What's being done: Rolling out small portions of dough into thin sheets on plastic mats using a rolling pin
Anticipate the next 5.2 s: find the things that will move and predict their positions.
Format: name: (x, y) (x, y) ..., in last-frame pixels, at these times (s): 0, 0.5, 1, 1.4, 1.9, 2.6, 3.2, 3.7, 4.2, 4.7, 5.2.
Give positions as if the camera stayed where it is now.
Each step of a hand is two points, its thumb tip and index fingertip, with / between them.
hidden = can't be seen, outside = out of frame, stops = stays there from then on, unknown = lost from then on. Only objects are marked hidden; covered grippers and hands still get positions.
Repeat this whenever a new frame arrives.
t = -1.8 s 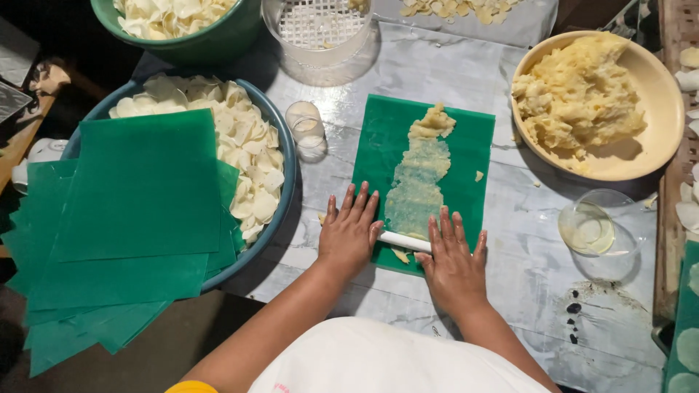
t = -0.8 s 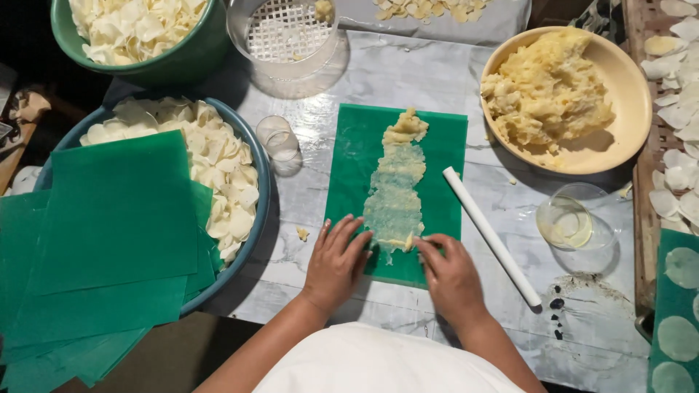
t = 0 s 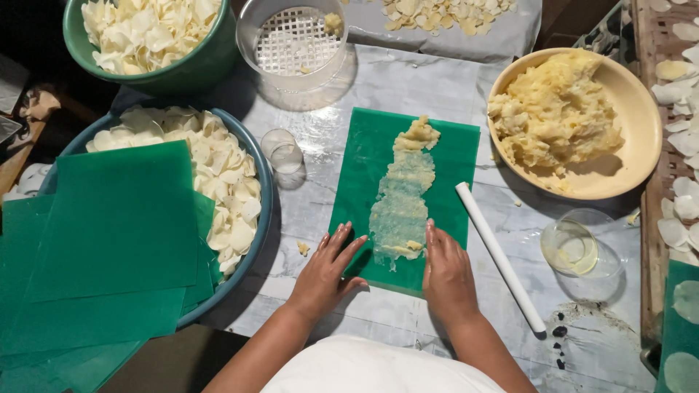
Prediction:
white rolling pin: (500, 258) (450, 242) (423, 245) (473, 260) (508, 242) stops
small portion of yellow dough: hidden hidden hidden hidden hidden hidden hidden (654, 166) (604, 159) (669, 159) (525, 169)
left hand: (367, 281)/(364, 238) (365, 236)/(360, 199) (393, 220)/(391, 190) (394, 253)/(386, 212) (461, 218)/(463, 168) (512, 204)/(526, 142) (562, 204)/(567, 148) (572, 205)/(570, 149) (579, 160)/(588, 139) (596, 154)/(602, 108) (459, 160)/(457, 137)
right hand: (433, 253)/(431, 222) (465, 260)/(453, 226) (419, 259)/(430, 222) (481, 293)/(487, 260) (587, 162)/(602, 155) (555, 160)/(570, 140) (570, 160)/(593, 139) (666, 169)/(668, 163) (596, 159)/(598, 148) (672, 157)/(668, 151) (498, 184)/(480, 157)

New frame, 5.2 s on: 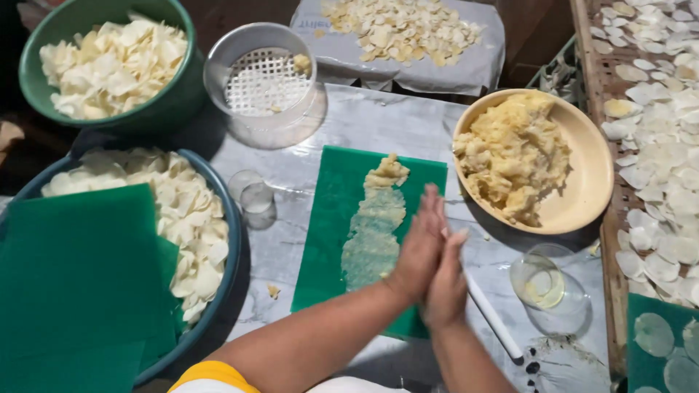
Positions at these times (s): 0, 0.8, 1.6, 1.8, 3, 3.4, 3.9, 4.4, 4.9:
white rolling pin: (479, 298) (479, 298) (466, 281) (431, 258) (383, 246) (380, 233) (389, 228) (382, 235) (376, 255)
small portion of yellow dough: (493, 221) (350, 225) (352, 224) (353, 225) (354, 234) (359, 232) (356, 231) (359, 223) (358, 230)
left hand: (427, 220)/(425, 192) (323, 215)/(326, 194) (348, 225)/(340, 187) (354, 240)/(341, 187) (332, 248)/(336, 226) (350, 209)/(345, 184) (348, 200)/(346, 175) (340, 204)/(341, 179) (334, 212)/(340, 180)
right hand: (466, 243)/(450, 210) (350, 235)/(368, 220) (463, 288)/(467, 262) (431, 264)/(431, 234) (380, 248)/(368, 232) (377, 233)/(381, 208) (399, 238)/(389, 219) (388, 248)/(380, 226) (385, 258)/(375, 236)

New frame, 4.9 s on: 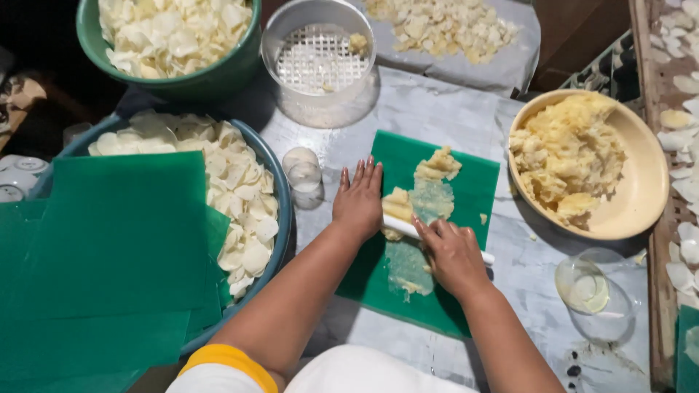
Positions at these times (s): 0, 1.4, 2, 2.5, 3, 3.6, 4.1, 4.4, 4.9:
white rolling pin: (424, 236) (420, 227) (423, 219) (420, 214) (416, 210) (411, 226) (411, 220) (413, 231) (408, 233)
left hand: (373, 192)/(380, 160) (386, 192)/(377, 162) (392, 176)/(386, 150) (390, 177)/(384, 148) (383, 179)/(377, 154) (376, 190)/(373, 162) (381, 193)/(373, 163) (377, 202)/(370, 174) (376, 207)/(371, 177)
right hand: (422, 241)/(414, 219) (413, 221)/(434, 192) (427, 228)/(425, 206) (420, 221)/(437, 192) (416, 221)/(433, 193) (422, 243)/(418, 219) (418, 228)/(434, 199) (430, 246)/(423, 225) (412, 251)/(423, 217)

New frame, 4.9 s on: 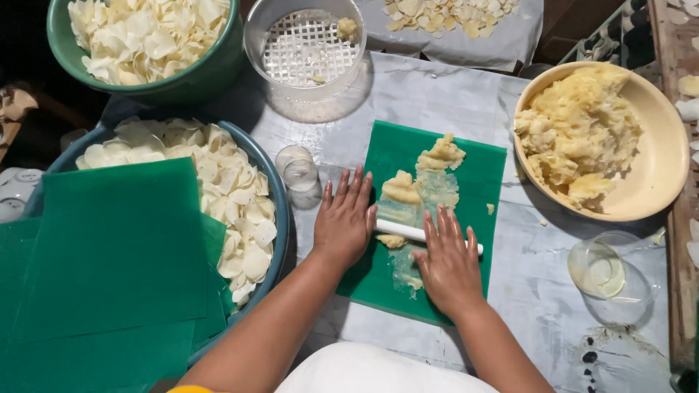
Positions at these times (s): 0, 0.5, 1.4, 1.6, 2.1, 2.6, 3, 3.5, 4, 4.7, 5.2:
white rolling pin: (410, 233) (412, 230) (416, 241) (409, 240) (407, 235) (405, 231) (396, 236) (404, 232) (411, 237) (403, 251) (403, 248)
small clear plastic cup: (297, 169) (297, 169) (297, 169) (297, 169) (297, 169) (297, 169) (291, 155) (284, 140) stops
left hand: (375, 208)/(369, 176) (378, 200)/(371, 170) (374, 205)/(368, 174) (374, 204)/(369, 173) (374, 194)/(366, 164) (369, 195)/(362, 165) (337, 177)/(325, 139) (302, 155)/(285, 114) (380, 213)/(375, 185) (371, 243)/(368, 209) (372, 219)/(366, 189)
right hand: (414, 251)/(425, 215) (416, 237)/(436, 203) (432, 252)/(423, 235) (423, 253)/(417, 231) (412, 237)/(430, 203) (405, 239)/(427, 203) (399, 261)/(422, 222) (424, 247)/(415, 230) (415, 260)/(428, 224) (430, 266)/(421, 243) (411, 253)/(427, 218)

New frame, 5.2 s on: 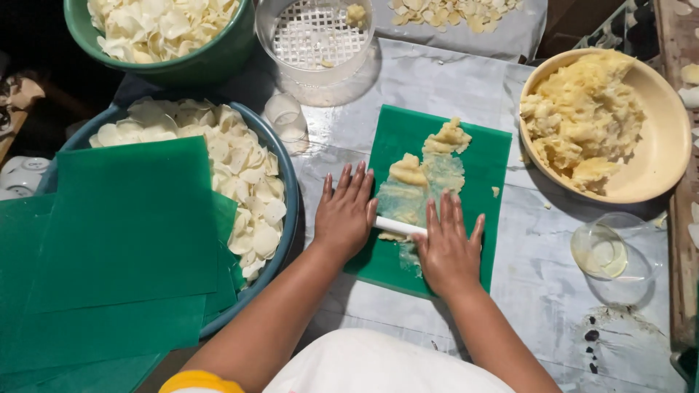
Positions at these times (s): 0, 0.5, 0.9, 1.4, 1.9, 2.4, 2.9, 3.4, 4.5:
white rolling pin: (405, 229) (414, 208) (409, 226) (410, 224) (410, 236) (409, 240) (407, 239) (406, 243) (418, 176)
small portion of yellow dough: (403, 196) (404, 197) (402, 203) (405, 200) (408, 206) (407, 209) (408, 210) (410, 208) (400, 209)
left hand: (375, 200)/(369, 171) (384, 190)/(381, 162) (377, 224)/(377, 191) (383, 187)/(374, 159) (388, 208)/(382, 178) (385, 217)/(382, 189) (385, 215)/(380, 187) (386, 224)/(380, 195) (378, 171)/(388, 157)
right hand: (413, 234)/(429, 201) (423, 219)/(433, 191) (422, 255)/(441, 218) (438, 215)/(448, 196) (429, 230)/(449, 203) (424, 247)/(447, 215) (420, 240)/(442, 211) (423, 247)/(440, 219) (445, 194)/(447, 169)

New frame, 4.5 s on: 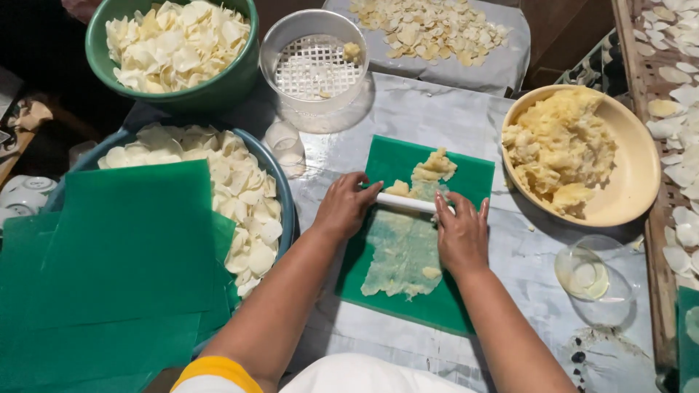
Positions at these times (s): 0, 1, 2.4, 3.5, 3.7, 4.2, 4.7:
white rolling pin: (410, 203) (410, 210) (400, 204) (402, 224) (401, 227) (404, 236) (403, 233)
left hand: (372, 198)/(381, 186) (382, 193)/(377, 177) (377, 180)/(371, 157) (379, 196)/(375, 168) (375, 199)/(373, 171) (386, 190)/(376, 160) (382, 197)/(370, 168)
right hand: (436, 220)/(437, 197) (428, 222)/(421, 206) (411, 225)/(418, 197) (417, 227)/(437, 202) (415, 230)/(437, 207) (426, 216)/(447, 196) (422, 222)/(444, 198)

